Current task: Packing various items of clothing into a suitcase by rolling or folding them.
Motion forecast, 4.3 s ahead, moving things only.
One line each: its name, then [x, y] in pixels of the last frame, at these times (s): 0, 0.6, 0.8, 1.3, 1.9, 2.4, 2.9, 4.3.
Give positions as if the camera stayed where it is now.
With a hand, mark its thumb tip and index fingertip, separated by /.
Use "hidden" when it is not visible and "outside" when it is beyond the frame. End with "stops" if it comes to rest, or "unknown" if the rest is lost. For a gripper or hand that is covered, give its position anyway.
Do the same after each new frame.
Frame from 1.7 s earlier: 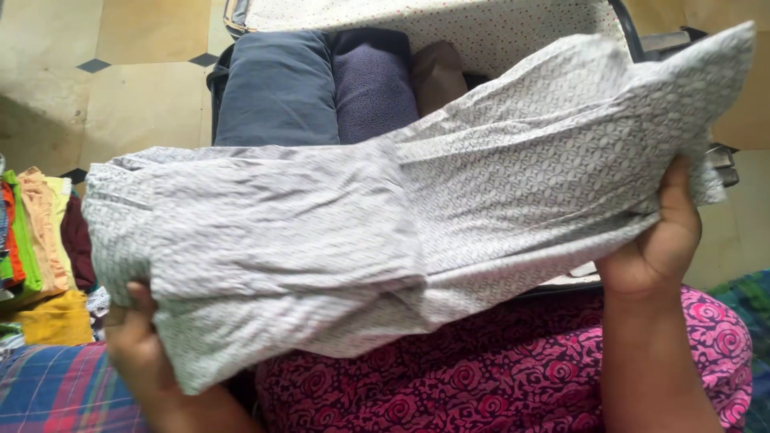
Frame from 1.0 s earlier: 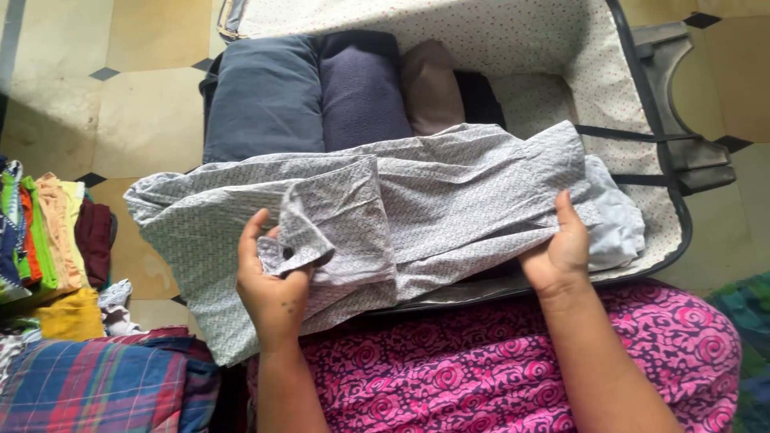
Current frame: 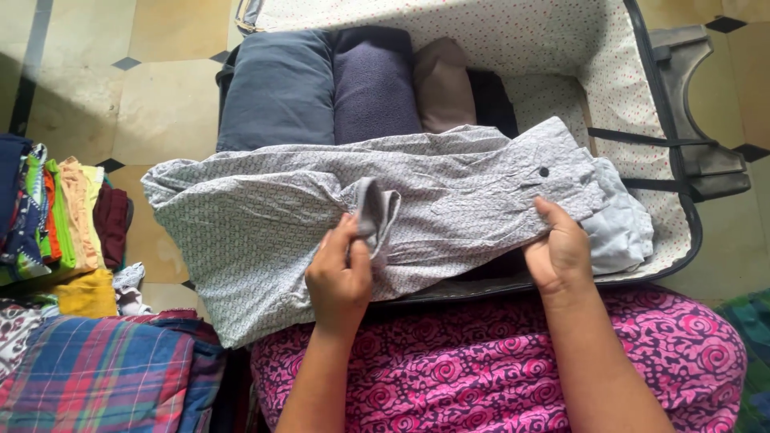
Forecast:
light grey patterned shirt: [367, 223] [270, 256] [308, 258] [420, 243] [388, 228] [378, 236] [397, 235] [391, 232]
right hand: [538, 202]/[534, 184] [581, 188]/[568, 164] [673, 182]/[659, 145] [759, 215]/[755, 175] [654, 232]/[662, 215] [584, 253]/[571, 226] [638, 203]/[607, 181] [592, 234]/[574, 189]

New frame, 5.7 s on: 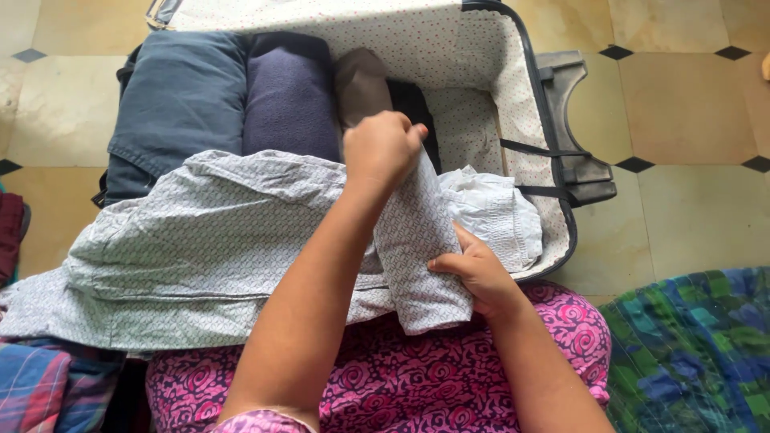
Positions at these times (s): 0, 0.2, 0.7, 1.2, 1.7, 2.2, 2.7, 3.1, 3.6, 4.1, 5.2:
light grey patterned shirt: [259, 241] [258, 244] [233, 251] [220, 246] [207, 244] [219, 244] [216, 245] [223, 248] [259, 250] [224, 259] [261, 247]
left hand: [421, 130]/[407, 141] [407, 119]/[398, 129] [416, 258]/[380, 213] [321, 239]/[330, 215] [330, 195]/[305, 154] [336, 126]/[325, 138] [284, 124]/[285, 132] [332, 253]/[294, 214] [338, 252]/[334, 207] [267, 234]/[299, 209] [256, 133]/[251, 140]
right hand: [433, 265]/[419, 222] [432, 264]/[420, 215] [425, 266]/[411, 213] [377, 228]/[368, 194] [304, 340]/[304, 281] [321, 314]/[301, 290] [312, 331]/[303, 299] [364, 225]/[357, 190] [376, 254]/[374, 212] [279, 291]/[307, 213] [274, 321]/[281, 259]

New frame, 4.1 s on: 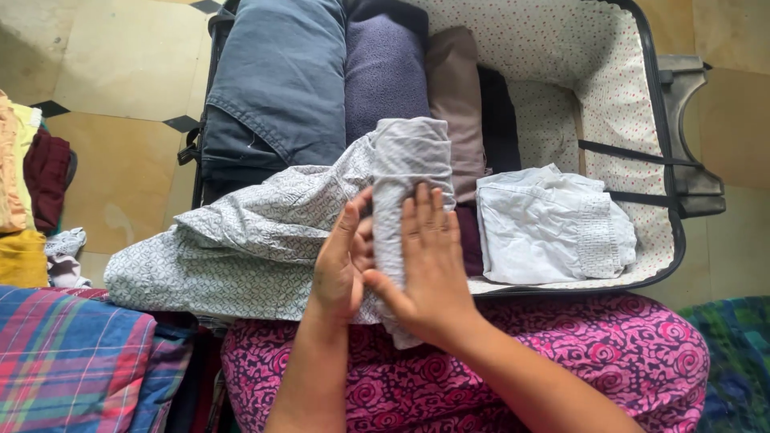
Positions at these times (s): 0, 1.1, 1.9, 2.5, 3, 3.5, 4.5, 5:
light grey patterned shirt: [319, 235] [358, 227] [385, 223] [339, 232] [377, 214] [332, 219] stops
left hand: [365, 214]/[391, 194] [370, 110]/[362, 116] [424, 119]/[410, 120] [395, 231]/[388, 205] [403, 252]/[392, 216] [349, 216]/[299, 189] [336, 170]/[321, 164] [327, 116]/[318, 122]
right hand: [373, 274]/[412, 199] [360, 304]/[374, 242] [364, 307]/[374, 251] [439, 243]/[440, 207] [430, 259]/[435, 211] [325, 319]/[333, 257] [323, 312]/[327, 256] [329, 312]/[327, 257]

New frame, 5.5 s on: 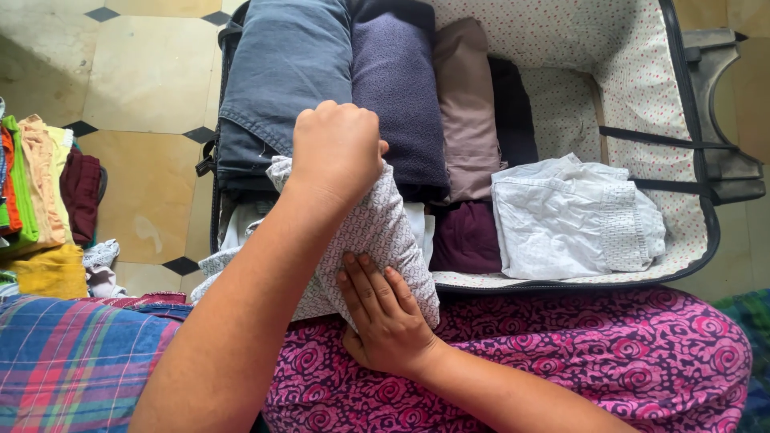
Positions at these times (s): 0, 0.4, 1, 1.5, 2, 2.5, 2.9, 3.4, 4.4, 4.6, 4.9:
light grey patterned shirt: [367, 235] [365, 231] [354, 229] [361, 241] [438, 245] [356, 258] [339, 267] [346, 273] [476, 89] [479, 92] [515, 75]
left hand: [386, 148]/[364, 143] [371, 132]/[349, 134] [324, 224]/[311, 212] [349, 243]/[316, 204] [414, 240]/[391, 202] [271, 267]/[278, 248] [355, 287]/[283, 256] [345, 290]/[287, 272] [470, 122]/[449, 78] [470, 116]/[459, 78] [511, 102]/[472, 61]
right hand: [348, 324]/[346, 269] [351, 322]/[346, 270] [372, 326]/[361, 278] [395, 207]/[382, 163] [447, 266]/[468, 178] [293, 324]/[312, 246] [370, 211]/[361, 207] [376, 207]/[393, 182] [483, 105]/[487, 96] [480, 113]/[498, 92] [540, 81]/[533, 67]

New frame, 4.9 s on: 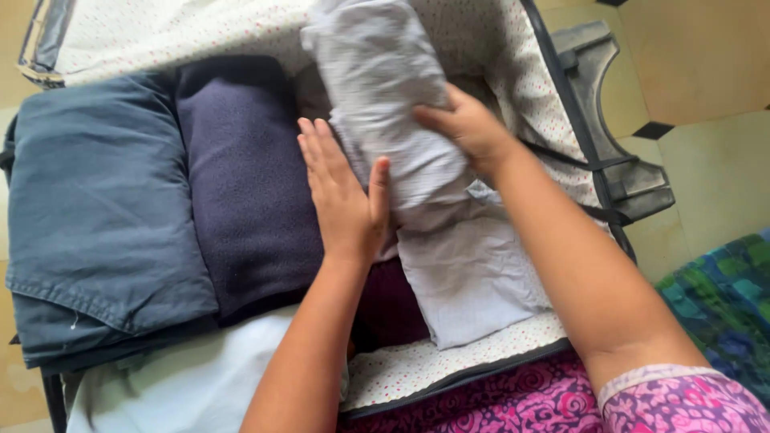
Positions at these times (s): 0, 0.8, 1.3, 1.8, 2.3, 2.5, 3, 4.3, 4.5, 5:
light grey patterned shirt: [391, 114] [450, 125] [454, 138] [460, 141] [461, 135] [463, 135] [462, 131] hidden hidden hidden
left hand: [385, 163]/[324, 126] [431, 214]/[423, 160] [478, 223]/[481, 204] [463, 234]/[482, 210] [416, 166]/[418, 133] [392, 159]/[355, 120] [408, 181]/[368, 141] outside outside outside
right hand: [417, 120]/[411, 97] [461, 142]/[486, 115] [435, 129]/[427, 100] [447, 162]/[456, 115] [463, 210]/[470, 128] [463, 213]/[469, 131] [464, 203]/[468, 122] outside outside outside

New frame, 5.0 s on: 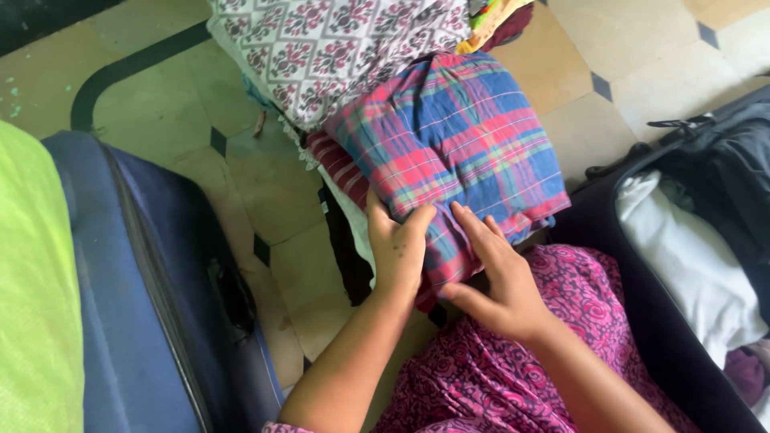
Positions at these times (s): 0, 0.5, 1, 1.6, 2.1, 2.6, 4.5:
blue and pink plaid shirt: [451, 162] [690, 151] [724, 338] outside outside outside [580, 297]
left hand: [429, 204]/[396, 164] [701, 366]/[750, 293] [717, 353]/[732, 307] [734, 352]/[737, 296] outside outside [461, 91]/[480, 75]
right hand: [452, 280]/[461, 208] [715, 242]/[709, 218] outside/[763, 404] outside outside outside unknown

